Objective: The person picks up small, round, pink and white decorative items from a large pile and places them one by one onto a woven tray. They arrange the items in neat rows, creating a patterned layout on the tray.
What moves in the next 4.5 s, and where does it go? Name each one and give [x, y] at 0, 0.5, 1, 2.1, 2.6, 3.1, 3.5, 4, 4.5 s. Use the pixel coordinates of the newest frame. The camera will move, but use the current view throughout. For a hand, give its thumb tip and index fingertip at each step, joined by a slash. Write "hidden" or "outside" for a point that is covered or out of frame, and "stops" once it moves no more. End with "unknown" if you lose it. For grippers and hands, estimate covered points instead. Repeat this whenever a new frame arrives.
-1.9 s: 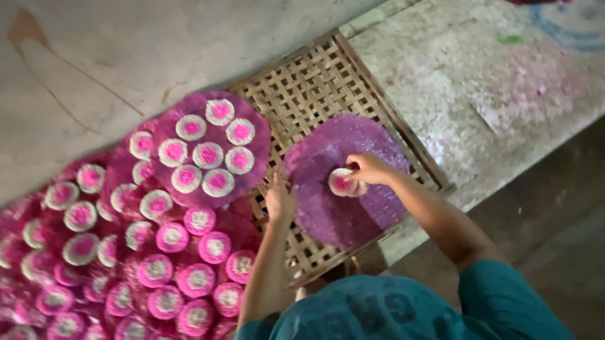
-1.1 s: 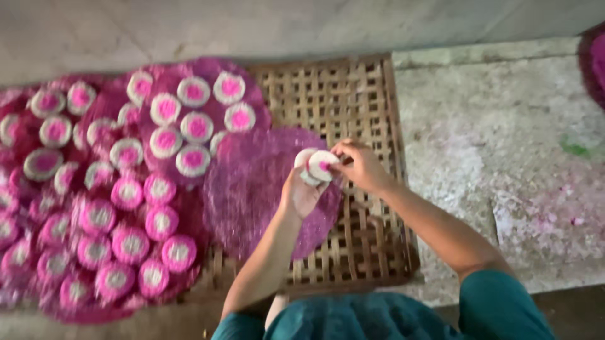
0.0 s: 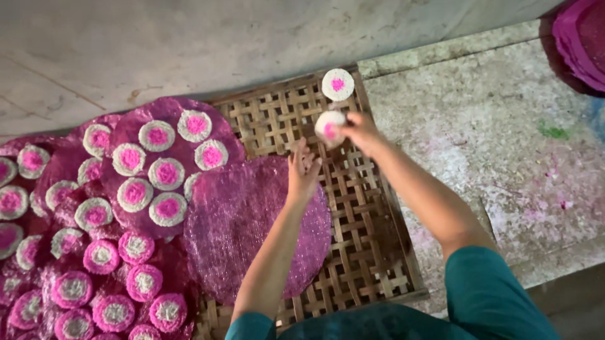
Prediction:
white cracker with pink center: [331, 128] [348, 116] hidden [317, 138] stops
white cracker with pink center: [129, 159] [129, 159] [129, 159] [226, 201] [269, 204] [325, 160] [347, 149] [330, 141] [330, 141]
white cracker with pink center: [134, 194] [134, 194] [134, 194] [208, 230] [247, 194] [262, 192] [294, 186] [336, 167] [330, 165]
white cracker with pink center: [156, 135] [156, 135] [156, 135] [270, 191] [314, 226] [314, 226] [314, 226] [304, 222] [310, 210]
white cracker with pink center: [166, 174] [166, 174] [166, 174] [229, 250] [234, 258] stops
white cracker with pink center: [195, 126] [195, 126] [195, 126] [272, 245] [263, 298] stops
white cracker with pink center: [167, 209] [167, 209] [167, 209] [207, 276] [203, 245] stops
white cracker with pink center: [193, 186] [193, 186] [193, 186] [239, 282] [205, 285] stops
white cracker with pink center: [211, 156] [211, 156] [211, 156] [265, 274] [235, 304] stops
round purple mesh sheet: [258, 229] [267, 226] [335, 177] [450, 222] stops
round magenta mesh sheet: [173, 165] [173, 165] [177, 169] [238, 248] [243, 259] stops
left hand: [318, 162]/[304, 143] [261, 232]/[256, 221] [236, 218]/[227, 201] [264, 263]/[270, 255] [244, 199]/[230, 193] [259, 192]/[253, 186] [294, 184]/[289, 175] [296, 225]/[287, 207] [313, 226]/[303, 212]
right hand: [330, 133]/[335, 126] [346, 116]/[354, 88] [391, 172]/[391, 169] [344, 210]/[342, 199] [279, 210]/[278, 201] [328, 157]/[335, 143] [352, 145]/[356, 131] [347, 160]/[351, 156] [326, 204]/[326, 205]

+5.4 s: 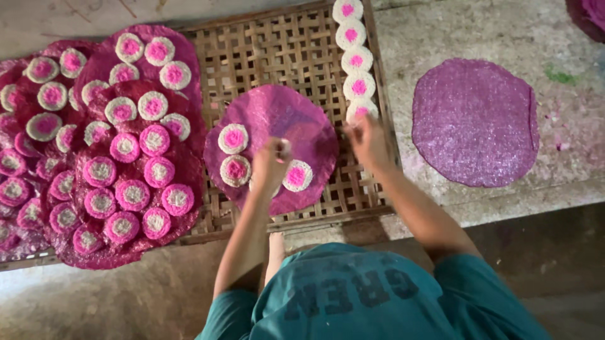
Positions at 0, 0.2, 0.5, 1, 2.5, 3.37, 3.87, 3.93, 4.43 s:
white cracker with pink center: [283, 149] [337, 155] [370, 141] [373, 137] stops
white cracker with pink center: [297, 176] [297, 176] [297, 176] [354, 194] [372, 165] stops
white cracker with pink center: [233, 139] [233, 139] [233, 139] [233, 139] [351, 213] [385, 198] stops
white cracker with pink center: [235, 170] [235, 170] [235, 170] [235, 170] [201, 187] [329, 11] outside stops
white cracker with pink center: [269, 187] [269, 187] [269, 187] [269, 187] [269, 187] [269, 187] [233, 132] [251, 128] [327, 23]
round magenta mesh sheet: [271, 149] [271, 149] [271, 149] [271, 149] [271, 149] [271, 149] [259, 112] [261, 101] [248, 122]
left hand: [291, 152]/[285, 147] [327, 170]/[318, 155] [292, 178]/[285, 162] [326, 187]/[322, 175] [242, 198]/[230, 185] [235, 166]/[219, 150] [220, 152]/[225, 150] [228, 146]/[232, 143] [200, 153]/[189, 152]
right hand: [349, 126]/[355, 116] [343, 151]/[340, 143] [372, 138]/[375, 125] [359, 182]/[354, 172] [355, 209]/[362, 197] [333, 12]/outside [270, 85]/[267, 93] [266, 112]/[263, 118] [335, 30]/[332, 13]

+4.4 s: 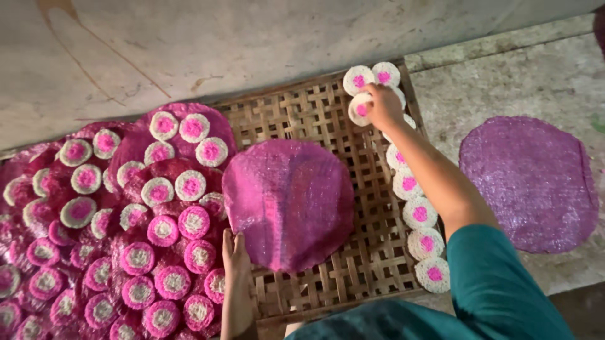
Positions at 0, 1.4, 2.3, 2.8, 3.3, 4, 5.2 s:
pink cracker with white center: [193, 222] [173, 234] [315, 217] [358, 146] [327, 140] stops
pink cracker with white center: [162, 229] [162, 229] [162, 229] [302, 177] [306, 169] [342, 166] [276, 203]
pink cracker with white center: [138, 258] [138, 258] [270, 179] [263, 178] [263, 178] [258, 180] [282, 229]
pink cracker with white center: [199, 256] [199, 256] [199, 256] [199, 256] [199, 256] [199, 256] [334, 222]
pink cracker with white center: [172, 282] [172, 282] [172, 282] [172, 282] [172, 282] [172, 282] [266, 213]
round magenta mesh sheet: [288, 205] hidden [518, 201] stops
round dark red mesh sheet: [174, 272] [163, 271] [265, 223] stops
left hand: [239, 232]/[227, 227] [213, 228]/[206, 218] [301, 183]/[291, 170] [302, 175]/[294, 169] [317, 173]/[313, 167] [267, 176]/[259, 171] [280, 207]/[276, 190]

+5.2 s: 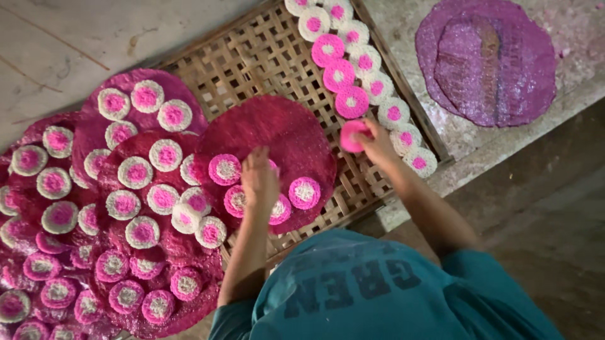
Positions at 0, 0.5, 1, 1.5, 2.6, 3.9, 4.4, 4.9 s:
pink cracker with white center: [355, 136] [364, 119] stops
pink cracker with white center: [269, 170] [303, 167] [368, 151] [376, 136] stops
pink cracker with white center: [304, 193] [304, 193] [304, 193] [287, 192] [406, 163] stops
pink cracker with white center: [224, 170] [224, 170] [224, 170] [224, 170] [270, 144] [300, 10] stops
pink cracker with white center: [237, 200] [237, 200] [237, 200] [237, 200] [237, 200] [292, 58] [313, 29] [310, 30]
pink cracker with white center: [278, 210] [278, 210] [278, 210] [278, 210] [278, 210] [278, 210] [283, 184] [311, 116]
left hand: [278, 166]/[268, 151] [307, 173]/[297, 169] [354, 151]/[353, 137] [287, 186]/[281, 179] [274, 152]/[267, 148] [301, 147]/[285, 128] [285, 189]/[276, 180] [303, 166]/[291, 161]
right hand: [353, 136]/[354, 125] [344, 154]/[342, 145] [371, 149]/[375, 137] [312, 192]/[311, 187] [293, 154]/[291, 146] [298, 64]/[293, 58] [315, 35]/[311, 24] [311, 123]/[306, 117]

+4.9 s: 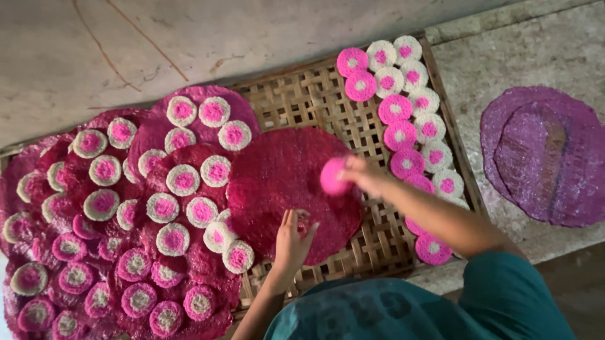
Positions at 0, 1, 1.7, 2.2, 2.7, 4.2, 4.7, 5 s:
pink cracker with white center: [337, 176] [353, 92] stops
white cracker with pink center: [217, 237] [217, 237] [217, 237] [217, 237] [195, 227] [346, 105] stops
white cracker with pink center: [216, 171] [216, 171] [216, 171] [216, 171] [216, 171] [313, 158] [356, 137] [349, 131]
white cracker with pink center: [245, 177] [245, 177] [245, 177] [245, 177] [245, 177] [245, 177] [292, 175] [324, 180]
round dark red mesh sheet: [295, 195] [315, 171] [518, 137] stops
round dark red mesh sheet: [197, 209] [197, 209] [197, 209] [197, 209] [197, 191] [247, 181] stops
left hand: [316, 223]/[306, 215] [299, 241]/[284, 221] [294, 228]/[274, 213] [230, 191]/[212, 177] [221, 220]/[218, 212] [308, 166]/[302, 150] [294, 172]/[285, 167] [322, 181]/[314, 169]
right hand: [336, 177]/[332, 170] [361, 151]/[366, 153] [580, 171]/outside [316, 184]/[317, 173] [272, 175]/[274, 170] [327, 145]/[319, 144] [367, 139]/[373, 122] [339, 167]/[331, 165]

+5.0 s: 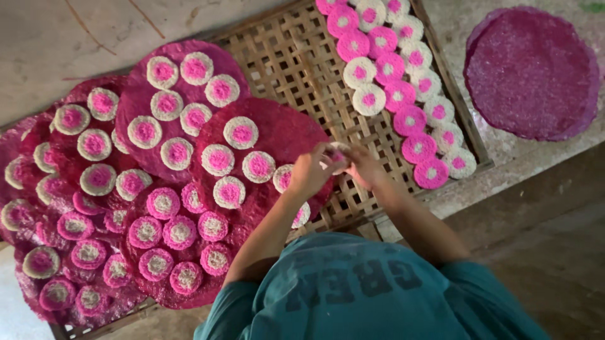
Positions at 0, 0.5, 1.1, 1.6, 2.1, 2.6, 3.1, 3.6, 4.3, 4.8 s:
white cracker with pink center: [337, 157] [377, 124] [368, 130] stops
white cracker with pink center: [240, 132] [243, 135] [374, 150] [379, 157] stops
white cracker with pink center: [285, 178] [285, 178] [290, 178] [305, 190] [387, 182] [398, 184] [398, 184] [398, 184] [398, 184] hidden
white cracker with pink center: [300, 214] [300, 214] [300, 214] [300, 214] [279, 217] [322, 186] [319, 35] [318, 22] [306, 30] [306, 30]
white cracker with pink center: [258, 166] [258, 166] [258, 166] [258, 166] [258, 166] [258, 166] [274, 171] [280, 158] [318, 54] [318, 56]
white cracker with pink center: [217, 160] [217, 160] [217, 160] [217, 160] [217, 160] [217, 160] [217, 160] [217, 160] [220, 164] [230, 146]
left hand: [332, 159]/[322, 148] [244, 139]/[230, 133] [292, 176]/[288, 155] [312, 190]/[306, 185] [281, 216]/[274, 198] [305, 194]/[299, 182] [273, 180]/[260, 165] [279, 154]/[276, 157] [219, 179]/[205, 180] [254, 162]/[243, 155]
right hand: [347, 142]/[337, 142] [380, 122]/[385, 105] [374, 151]/[378, 141] [358, 174]/[363, 160] [391, 180]/[399, 167] [334, 179]/[325, 172] [326, 38]/[326, 26] [313, 49]/[311, 35] [324, 54]/[323, 40] [257, 155]/[259, 139]

